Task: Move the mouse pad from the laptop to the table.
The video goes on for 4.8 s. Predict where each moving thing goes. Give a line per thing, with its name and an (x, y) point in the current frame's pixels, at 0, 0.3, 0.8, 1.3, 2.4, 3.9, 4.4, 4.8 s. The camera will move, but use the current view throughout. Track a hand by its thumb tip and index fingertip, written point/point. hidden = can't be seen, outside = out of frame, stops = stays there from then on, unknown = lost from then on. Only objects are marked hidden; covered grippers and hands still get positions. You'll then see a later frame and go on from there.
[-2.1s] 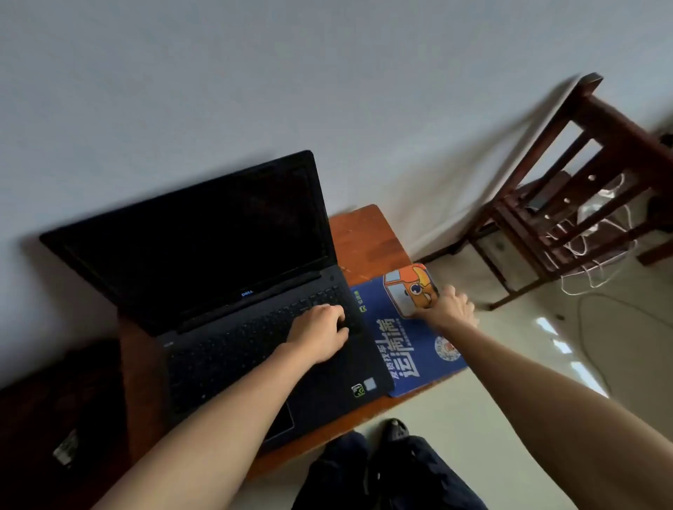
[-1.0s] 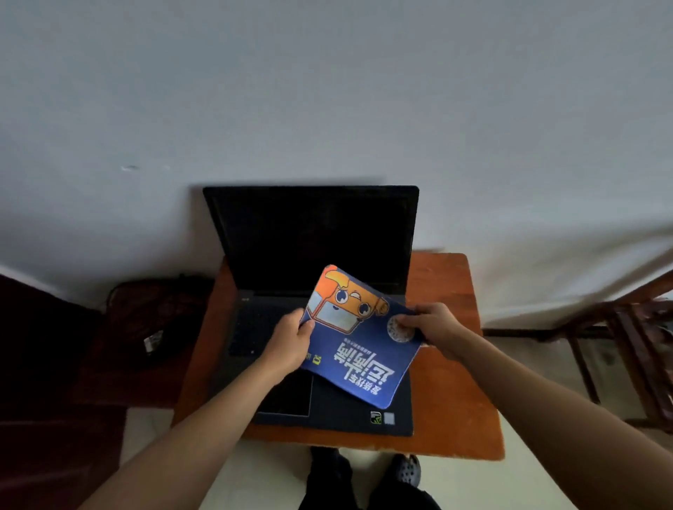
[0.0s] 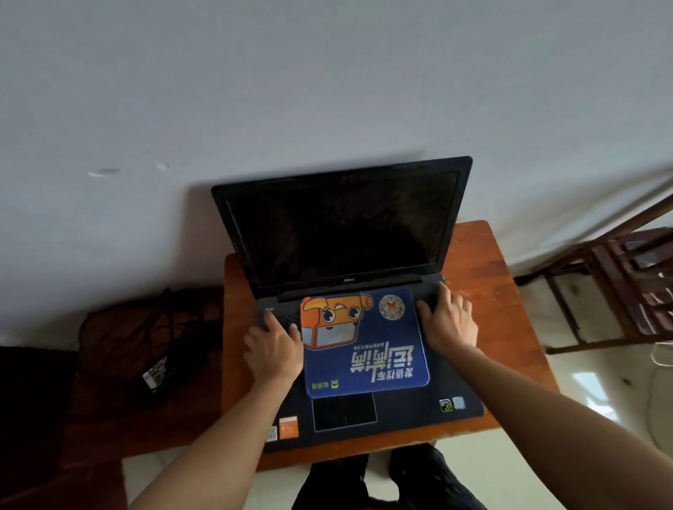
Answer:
blue cartoon mouse pad: (363, 342) (362, 347) (366, 369) (471, 391) outside outside outside outside
black laptop: (350, 288) (353, 292) (359, 309) (483, 322) outside outside outside outside
left hand: (292, 325)/(265, 314) (293, 317)/(264, 308) (301, 330)/(271, 314) (412, 326)/(382, 286) outside outside outside outside
right hand: (422, 300)/(444, 283) (416, 297)/(443, 285) (424, 315)/(451, 306) (564, 362)/(598, 354) outside outside outside outside

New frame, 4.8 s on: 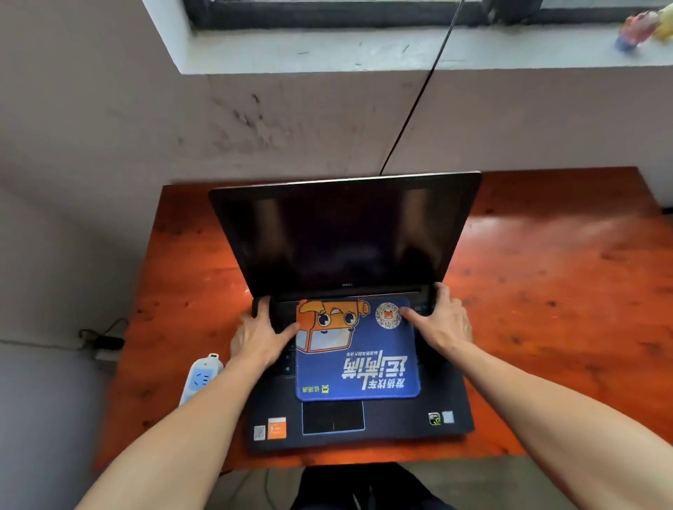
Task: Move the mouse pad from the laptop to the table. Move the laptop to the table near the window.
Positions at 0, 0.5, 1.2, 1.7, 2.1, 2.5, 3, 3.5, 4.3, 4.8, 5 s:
blue cartoon mouse pad: (355, 347) (358, 344) (363, 350) (513, 352) (548, 364) (542, 365) (549, 367) (550, 366) (550, 366) hidden hidden
left hand: (298, 322)/(265, 297) (298, 319)/(268, 297) (313, 349)/(315, 357) (462, 358)/(464, 360) (504, 369)/(496, 360) (514, 403)/(492, 354) (474, 373)/(457, 342) (282, 376)/(259, 363) (259, 373)/(252, 360) outside outside
right hand: (401, 308)/(435, 286) (403, 307)/(432, 292) (401, 344)/(401, 350) (575, 342)/(566, 340) (598, 352)/(596, 340) (578, 363)/(587, 341) (561, 349)/(564, 327) (440, 333)/(452, 332) (382, 332)/(381, 309) outside outside

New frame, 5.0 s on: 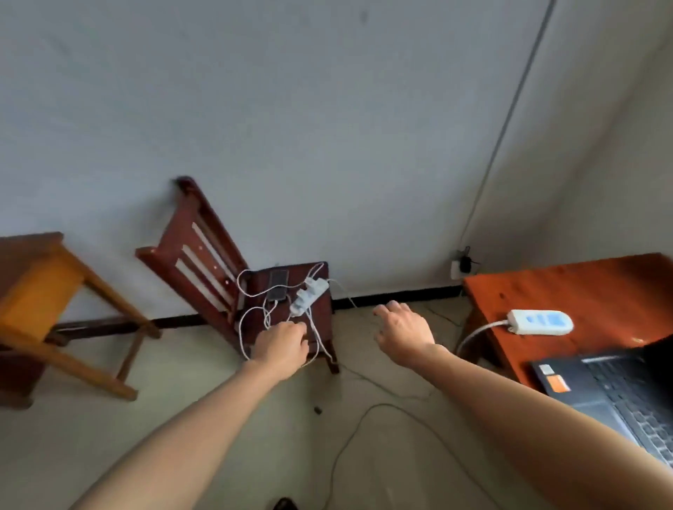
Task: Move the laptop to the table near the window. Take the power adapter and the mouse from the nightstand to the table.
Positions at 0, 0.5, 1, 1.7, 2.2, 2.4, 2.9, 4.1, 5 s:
left hand: (307, 336)/(305, 336) (19, 409)/(18, 411) outside outside outside outside outside outside outside
right hand: (379, 327)/(378, 312) (96, 367)/(97, 347) outside outside outside outside outside outside outside

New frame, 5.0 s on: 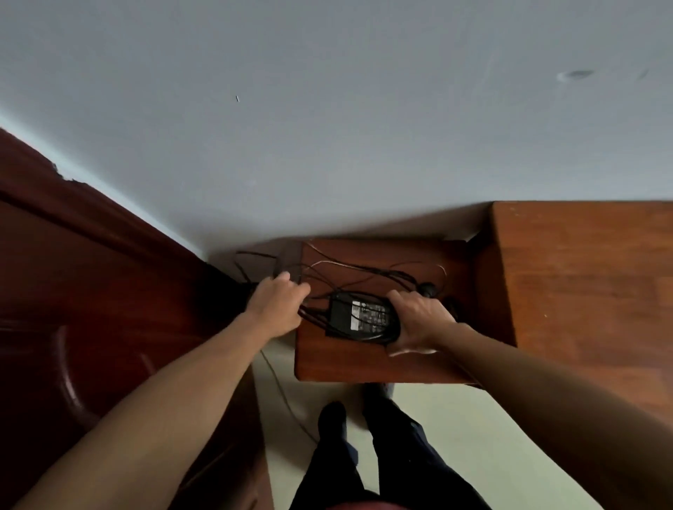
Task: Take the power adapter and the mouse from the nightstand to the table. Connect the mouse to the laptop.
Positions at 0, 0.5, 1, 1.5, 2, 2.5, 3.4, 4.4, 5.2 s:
black power adapter with cord: (363, 317) (496, 288) outside outside outside outside hidden hidden outside
left hand: (296, 309)/(301, 299) (384, 226)/(404, 213) outside outside outside outside unknown
right hand: (387, 356)/(390, 306) (504, 352)/(538, 276) outside outside outside unknown

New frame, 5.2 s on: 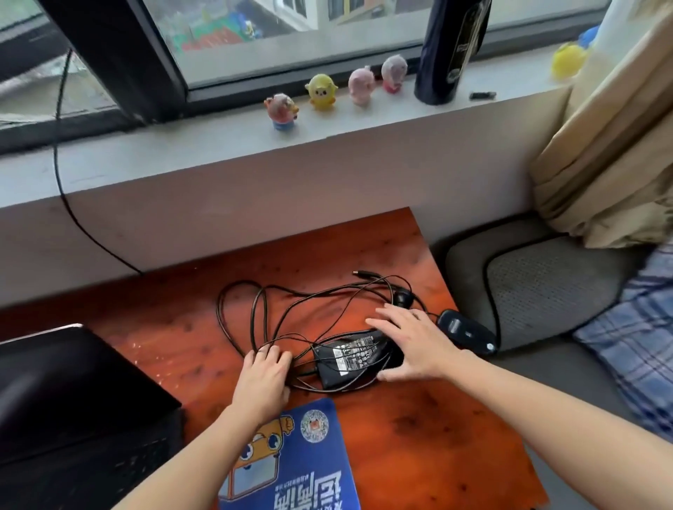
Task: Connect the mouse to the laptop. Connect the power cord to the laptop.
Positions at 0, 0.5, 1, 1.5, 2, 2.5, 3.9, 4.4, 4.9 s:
black wired mouse: (467, 332) (453, 311) (398, 300) (464, 302) (336, 332) (189, 447) outside outside outside
left hand: (284, 385)/(288, 357) (288, 366)/(287, 364) (316, 325)/(337, 301) (250, 265)/(253, 283) (65, 271)/(81, 290) outside outside (118, 435)/(129, 431) (288, 404)/(296, 386)
right hand: (379, 372)/(370, 318) (437, 330)/(446, 288) (380, 288)/(361, 238) (451, 276)/(422, 278) (313, 319)/(313, 313) (166, 462)/(188, 442) (58, 509)/(103, 459) (287, 407)/(297, 398) (396, 331)/(390, 305)

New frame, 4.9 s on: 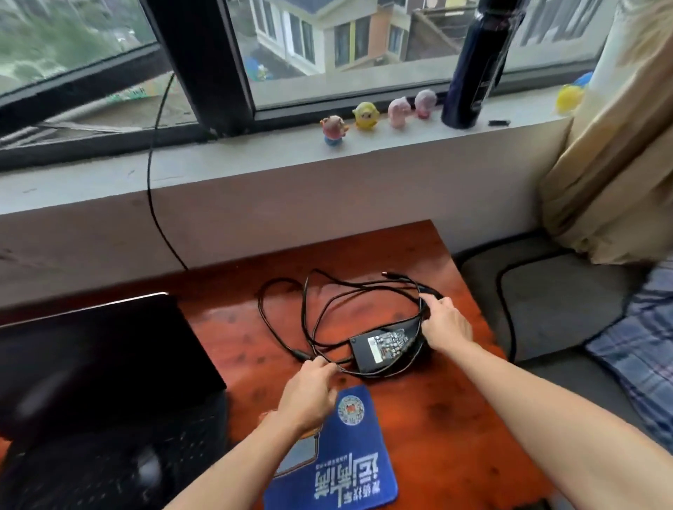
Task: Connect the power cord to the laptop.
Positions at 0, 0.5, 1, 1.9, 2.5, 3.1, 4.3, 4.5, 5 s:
black power adapter with cord: (387, 347) (390, 345) (397, 344) (389, 358) (342, 391) outside outside outside outside
left hand: (334, 382)/(339, 369) (365, 388)/(367, 364) (309, 295)/(296, 320) outside outside outside outside outside outside
right hand: (428, 322)/(421, 301) (432, 313)/(424, 312) (428, 284)/(434, 262) (332, 323)/(331, 331) (105, 203)/(108, 213) outside outside outside outside

